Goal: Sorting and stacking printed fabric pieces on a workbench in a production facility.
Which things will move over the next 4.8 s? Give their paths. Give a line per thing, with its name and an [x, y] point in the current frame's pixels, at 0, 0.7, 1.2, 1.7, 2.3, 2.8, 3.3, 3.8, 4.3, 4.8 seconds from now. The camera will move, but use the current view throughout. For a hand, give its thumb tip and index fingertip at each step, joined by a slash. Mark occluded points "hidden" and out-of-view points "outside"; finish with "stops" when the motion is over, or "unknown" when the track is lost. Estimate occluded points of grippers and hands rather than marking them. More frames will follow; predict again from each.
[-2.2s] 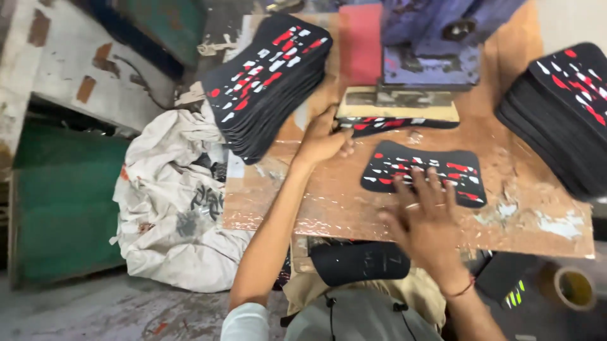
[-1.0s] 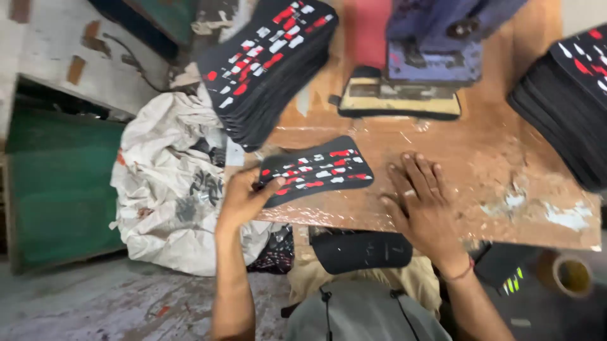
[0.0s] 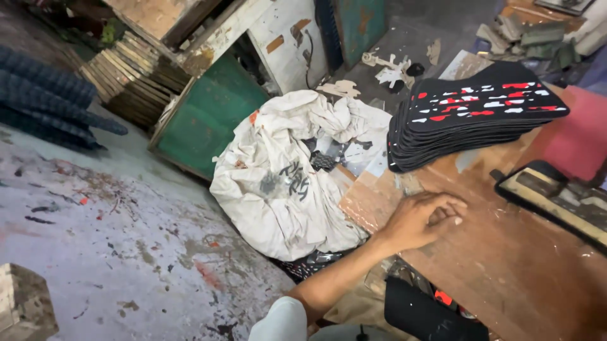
black fabric piece with red and white print: [548, 214] [548, 214] [496, 221] [451, 234] [440, 228] [489, 109] stops
black fabric piece with red and white print: hidden [556, 292] [591, 315] [581, 233] [577, 232] [577, 232] [577, 232] [577, 232] [450, 219] [446, 222]
black fabric piece with red and white print: hidden hidden outside outside outside outside outside [591, 296] outside [574, 229]
left hand: [458, 221]/[463, 206] [495, 202]/[483, 195] [437, 220]/[452, 192] [413, 219]/[415, 217] [402, 217]/[400, 209] [433, 117]/[424, 79] [457, 220]/[463, 202] [495, 199]/[490, 165] [390, 216]/[401, 201] [407, 212]/[407, 213]
right hand: [517, 305]/[548, 292] [519, 298]/[549, 289] [479, 322]/[527, 298] [483, 231]/[521, 206] [498, 300]/[528, 284] outside [522, 294]/[554, 282] [521, 293]/[550, 281] [494, 317]/[551, 294] [487, 236]/[525, 209]

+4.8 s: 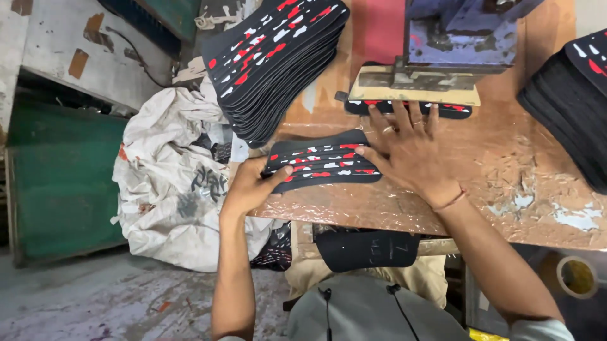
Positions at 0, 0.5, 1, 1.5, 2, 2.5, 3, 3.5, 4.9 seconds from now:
black fabric piece with red and white print: [322, 161] [322, 162] [300, 132] [269, 45] [269, 45] [269, 45] [269, 45] [269, 45] hidden
black fabric piece with red and white print: [410, 108] [408, 111] [408, 111] [408, 111] [408, 111] [412, 108] [311, 188] [330, 188] [273, 46]
black fabric piece with red and white print: [590, 55] [590, 55] [590, 55] [528, 146] [452, 161] [445, 161] [458, 127] [410, 114] [413, 116]
black fabric piece with red and white print: hidden hidden hidden outside outside outside outside outside [601, 136]
left hand: [290, 171]/[292, 170] [290, 174]/[289, 173] [260, 153]/[254, 145] [246, 135]/[228, 123] [321, 160]/[316, 140] [354, 107]/[348, 82] [274, 198]/[277, 183] [296, 183]/[295, 179] [321, 162]/[316, 143]
right hand: [359, 152]/[373, 110] [387, 194]/[396, 157] [403, 204]/[414, 173] [531, 185]/[535, 159] [417, 185]/[432, 166] [415, 185]/[429, 166] [391, 182]/[417, 137] [360, 153]/[374, 115] [552, 161]/[553, 137]

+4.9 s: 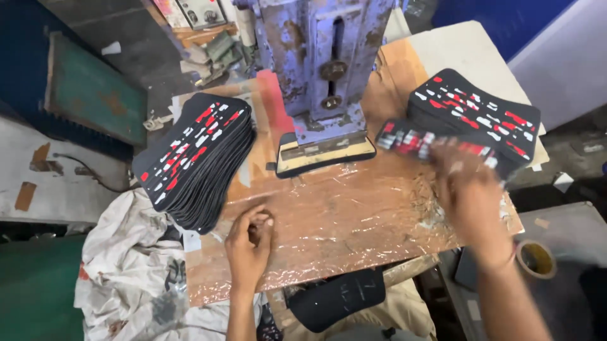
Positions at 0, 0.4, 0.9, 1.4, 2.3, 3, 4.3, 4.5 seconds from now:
black fabric piece with red and white print: [327, 164] [327, 164] [327, 164] [305, 178] [276, 232] [274, 233] [186, 130] [193, 136]
black fabric piece with red and white print: [438, 147] [373, 193] [367, 190] [370, 197] [330, 157] stops
left hand: [269, 220]/[261, 205] [272, 218]/[262, 205] [285, 185]/[267, 162] [275, 208]/[270, 185] [253, 242]/[254, 237] [250, 243]/[252, 234] [164, 155]/[130, 125] [204, 157]/[158, 105]
right hand: [441, 167]/[435, 149] [359, 222]/[364, 197] [357, 221]/[362, 195] [349, 261]/[354, 219] [297, 196]/[299, 156] [293, 195]/[301, 154] [354, 239]/[354, 207] [441, 175]/[470, 146]

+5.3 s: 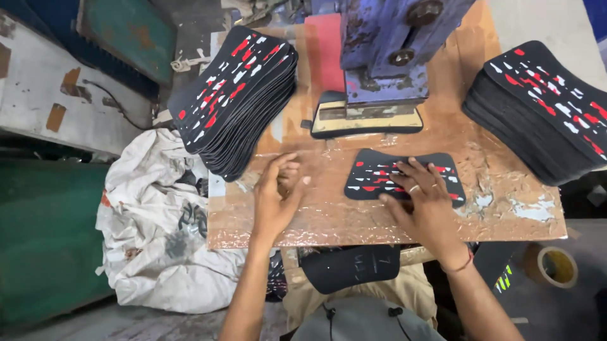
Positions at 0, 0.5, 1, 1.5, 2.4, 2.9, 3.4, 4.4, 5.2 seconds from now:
black fabric piece with red and white print: [367, 131] [367, 131] [339, 161] [321, 204] [307, 207] [225, 90] stops
black fabric piece with red and white print: [403, 177] [408, 173] [431, 182] [369, 130] [369, 131] [369, 131] [369, 131] [293, 205] [302, 201]
black fabric piece with red and white print: [550, 93] [550, 93] [550, 93] [550, 93] [550, 93] [496, 141] [415, 172] [425, 146] [369, 131]
left hand: [306, 179]/[294, 155] [315, 145]/[296, 118] [298, 175]/[298, 152] [278, 204]/[280, 199] [262, 209]/[258, 200] [168, 148]/[116, 131] [306, 181]/[296, 162] [256, 225]/[258, 209] [274, 204]/[275, 198]
right hand: [384, 198]/[395, 179] [387, 191]/[395, 174] [379, 229]/[401, 185] [333, 175]/[338, 133] [390, 212]/[395, 183] [487, 174]/[486, 151] [392, 196]/[400, 177] [373, 189]/[397, 148] [369, 202]/[374, 168]

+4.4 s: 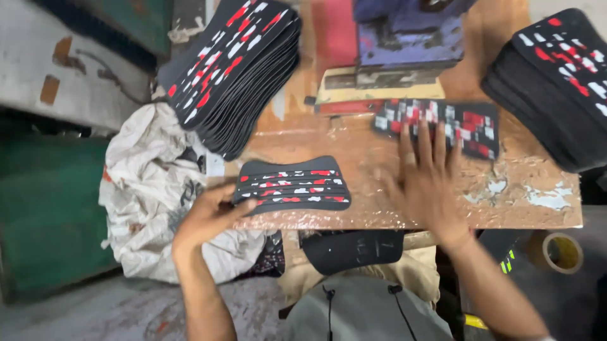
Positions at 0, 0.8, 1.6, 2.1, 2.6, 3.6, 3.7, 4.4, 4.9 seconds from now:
black fabric piece with red and white print: [292, 187] [302, 183] [219, 57] [219, 57] [219, 57] [219, 57] [219, 57] hidden hidden
black fabric piece with red and white print: [436, 127] [376, 109] [376, 109] [376, 109] [376, 109] [313, 186] [312, 184] [215, 39] [220, 55]
black fabric piece with red and white print: [567, 57] [567, 57] [545, 84] [414, 161] [414, 157] [378, 108] stops
black fabric piece with red and white print: hidden hidden [585, 73] [585, 73] [585, 73] [585, 73] [585, 73] [585, 73] [488, 104]
left hand: [255, 206]/[256, 189] [273, 184]/[274, 179] [189, 101]/[135, 65] [305, 164]/[296, 146] [322, 111]/[310, 82] [279, 185]/[281, 176] [279, 185]/[278, 184] [181, 64]/[150, 36] [305, 158]/[297, 142]
right hand: [377, 172]/[405, 128] [372, 186]/[380, 150] [538, 117]/[540, 95] [395, 178]/[404, 161] [396, 174]/[405, 156] [345, 159]/[351, 118] [363, 180]/[367, 143] [384, 191]/[390, 162] [505, 141]/[511, 108]

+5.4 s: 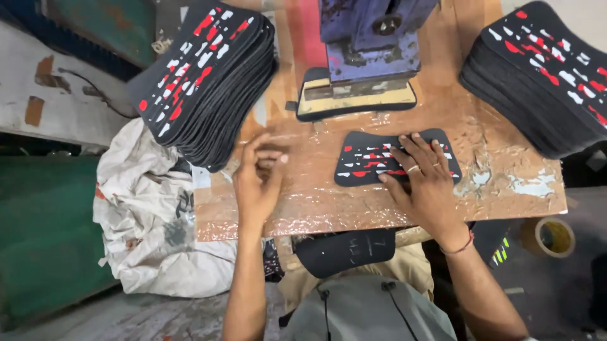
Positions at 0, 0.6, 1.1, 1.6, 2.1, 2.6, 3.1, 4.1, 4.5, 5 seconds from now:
black fabric piece with red and white print: [357, 111] [330, 129] [281, 174] [278, 174] [164, 63] [179, 71] stops
black fabric piece with red and white print: [396, 158] [401, 165] [362, 110] [353, 111] [353, 111] [353, 111] [353, 111] [286, 188] [288, 183] [264, 163]
black fabric piece with red and white print: [550, 57] [550, 57] [550, 57] [550, 57] [550, 57] [447, 109] [389, 156] [356, 104] stops
left hand: [285, 159]/[266, 134] [287, 161]/[282, 124] [257, 188]/[257, 186] [255, 190]/[256, 189] [158, 84]/[116, 46] [219, 109]/[180, 40] [299, 132]/[265, 95] [258, 188]/[260, 185] [258, 188]/[260, 186] [225, 179]/[218, 170]
right hand: [383, 178]/[394, 152] [364, 225]/[377, 179] [324, 156]/[328, 112] [387, 211]/[391, 201] [392, 187]/[392, 179] [472, 137]/[474, 115] [378, 180]/[389, 154] [324, 150]/[332, 105] [345, 182]/[345, 142] [366, 196]/[371, 167]

